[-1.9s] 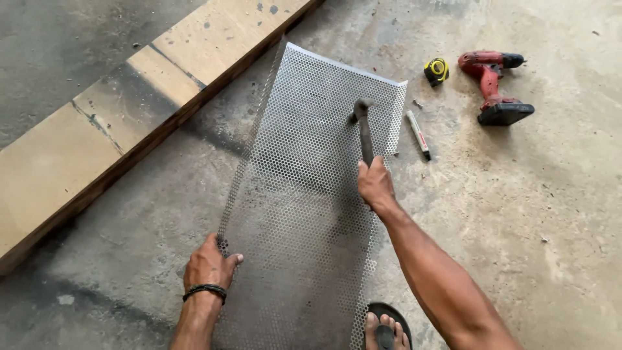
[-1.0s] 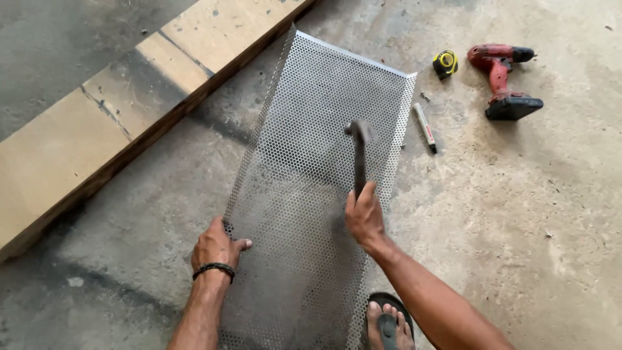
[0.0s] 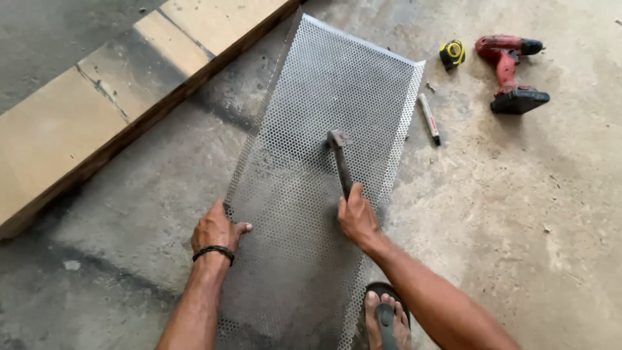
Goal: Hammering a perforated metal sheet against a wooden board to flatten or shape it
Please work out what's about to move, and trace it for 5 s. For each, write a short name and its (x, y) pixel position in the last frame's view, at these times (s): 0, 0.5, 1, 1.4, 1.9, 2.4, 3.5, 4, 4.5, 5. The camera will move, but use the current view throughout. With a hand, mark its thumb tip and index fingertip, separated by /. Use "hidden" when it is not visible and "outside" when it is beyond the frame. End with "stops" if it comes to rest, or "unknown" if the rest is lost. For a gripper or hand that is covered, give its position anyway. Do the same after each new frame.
claw hammer: (343, 168) (340, 189) (361, 168) (369, 157) (349, 142) (360, 112) (393, 95) (396, 121) (380, 158) (319, 229)
left hand: (246, 228)/(228, 214) (245, 225)/(229, 211) (247, 223)/(224, 206) (248, 221)/(228, 209) (246, 221)/(227, 208) (249, 219)/(225, 203) (247, 216)/(227, 205) (309, 197)/(303, 181) unknown
right hand: (341, 204)/(350, 193) (336, 221)/(351, 210) (350, 198)/(361, 194) (359, 185)/(371, 179) (344, 170)/(353, 166) (353, 139)/(363, 136) (387, 120)/(396, 122) (382, 142)/(387, 141) (371, 173)/(377, 169) (315, 247)/(316, 250)

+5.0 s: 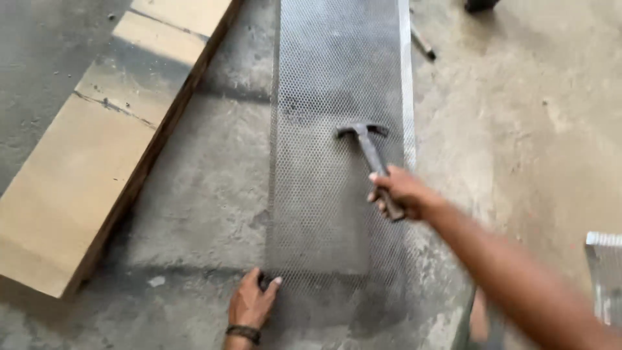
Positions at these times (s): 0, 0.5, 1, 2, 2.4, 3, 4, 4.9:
claw hammer: (373, 158) (386, 163) (392, 92) (378, 109) (373, 134) (368, 157) (363, 114) (363, 163)
long perforated metal sheet: (340, 126) (343, 126) (342, 126) (348, 124) (350, 122) (349, 121) (352, 115) (353, 122)
left hand: (279, 282)/(260, 276) (295, 302)/(273, 283) (293, 300)/(284, 283) (297, 294)/(284, 280) (301, 287)/(289, 277) (304, 281)/(288, 265) (306, 276)/(290, 260) (311, 272)/(290, 258)
right hand: (377, 175)/(376, 178) (388, 191)/(383, 193) (391, 120)/(396, 132) (379, 142)/(383, 152) (379, 164)/(382, 173) (378, 184)/(383, 189) (370, 144)/(372, 152) (377, 192)/(378, 192)

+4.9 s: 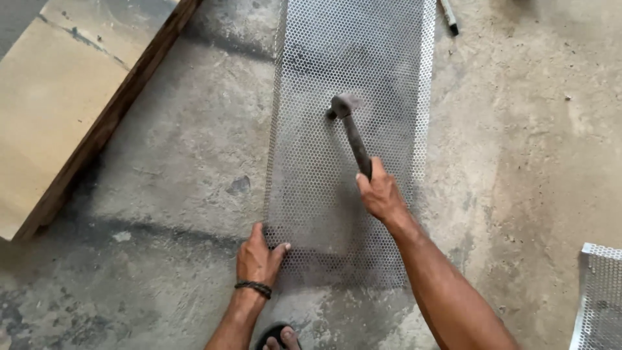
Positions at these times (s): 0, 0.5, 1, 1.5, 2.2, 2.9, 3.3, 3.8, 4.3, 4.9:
claw hammer: (354, 139) (352, 157) (354, 133) (357, 187) (353, 229) (347, 282) (371, 294) (385, 286) (386, 273) (394, 229)
long perforated metal sheet: (352, 95) (350, 98) (348, 98) (348, 101) (341, 115) (337, 125) (335, 130) (335, 126) (339, 125) (344, 113)
left hand: (284, 247)/(265, 231) (287, 248)/(265, 230) (287, 246)/(267, 232) (286, 241)/(264, 224) (282, 233)/(261, 214) (274, 226)/(258, 215) (270, 223)/(255, 211) (270, 222)/(253, 205) (277, 227)/(257, 213) (276, 226)/(256, 212)
right hand: (364, 172)/(366, 172) (353, 186)/(364, 195) (357, 162)/(366, 173) (359, 215)/(367, 221) (364, 257)/(370, 251) (367, 308)/(371, 297) (383, 320)/(388, 309) (393, 315)/(397, 302) (392, 301)/(398, 300) (390, 259)/(399, 256)

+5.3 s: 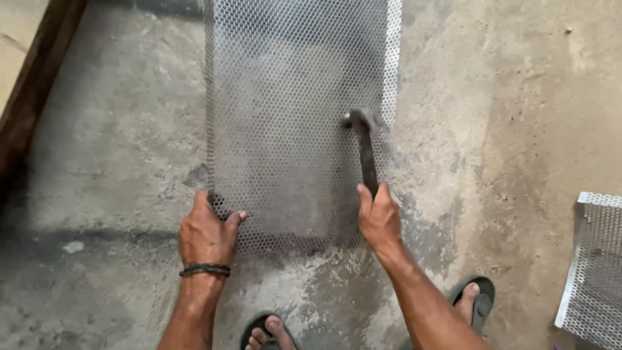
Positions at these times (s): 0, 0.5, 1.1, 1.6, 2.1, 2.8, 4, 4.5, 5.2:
claw hammer: (366, 158) (365, 78) (361, 28) (356, 85) (343, 41) (383, 86) (389, 103) (422, 105) (410, 160)
long perforated metal sheet: (301, 70) (302, 58) (304, 53) (303, 54) (302, 53) (300, 59) (323, 67) (350, 73) (349, 76)
left hand: (242, 215)/(217, 205) (241, 216)/(214, 203) (237, 217)/(207, 197) (238, 216)/(210, 198) (238, 215)/(210, 199) (238, 217)/(211, 202) (279, 202)/(251, 181) (308, 203)/(273, 185) (306, 202)/(272, 185)
right hand: (362, 189)/(369, 198) (362, 110)/(370, 122) (354, 67)/(361, 79) (351, 116)/(359, 125) (345, 70)/(353, 81) (377, 112)/(383, 121) (382, 136)/(386, 141) (410, 130)/(412, 141) (402, 183)/(406, 195)

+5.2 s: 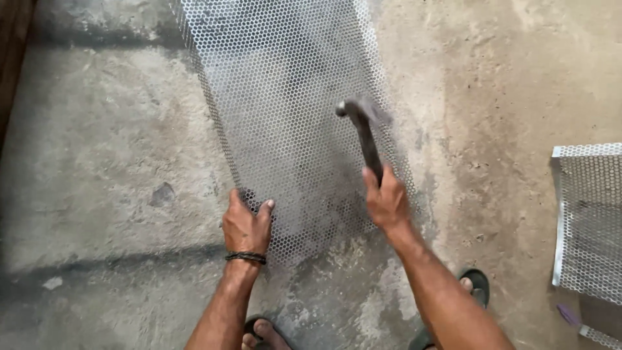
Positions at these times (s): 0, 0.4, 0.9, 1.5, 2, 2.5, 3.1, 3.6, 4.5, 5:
claw hammer: (367, 144) (366, 183) (380, 253) (370, 191) (345, 104) (336, 58) (363, 88) (382, 143) (409, 248) (411, 227)
long perforated metal sheet: (290, 73) (291, 81) (295, 91) (293, 78) (285, 63) (282, 59) (286, 72) (287, 73) (290, 81) (288, 83)
left hand: (271, 202)/(237, 192) (272, 204)/(238, 193) (266, 205)/(241, 197) (271, 204)/(237, 193) (269, 208)/(240, 196) (259, 209)/(240, 201) (259, 210)/(224, 185) (261, 207)/(242, 204) stops
right hand: (362, 168)/(371, 179) (367, 208)/(373, 212) (381, 277)/(387, 275) (368, 213)/(375, 220) (345, 123)/(356, 137) (339, 75)/(344, 89) (363, 114)/(368, 129) (380, 167)/(384, 180) (405, 269)/(409, 267) (406, 246)/(406, 256)

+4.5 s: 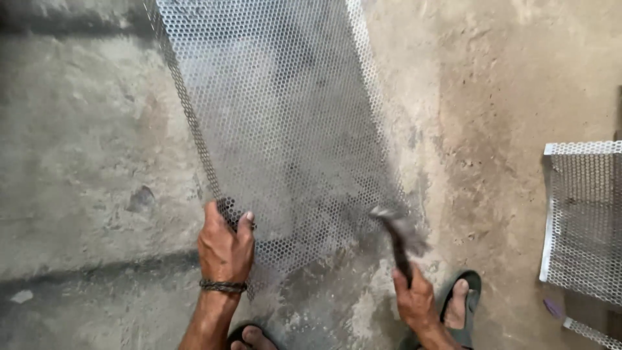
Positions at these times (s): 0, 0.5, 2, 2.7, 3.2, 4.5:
claw hammer: (399, 249) (402, 229) (357, 63) (380, 174) (362, 108) (383, 181)
long perforated metal sheet: (276, 78) (273, 80) (272, 64) (274, 67) (281, 57) (281, 68)
left hand: (243, 215)/(225, 209) (244, 216)/(226, 211) (260, 198)/(220, 189) (267, 197)/(244, 187) (257, 208)/(243, 189) (260, 207)/(244, 194)
right hand: (396, 271)/(399, 268) (397, 249)/(397, 258) (358, 84)/(364, 101) (378, 191)/(382, 207) (362, 125)/(369, 139) (385, 207)/(388, 218)

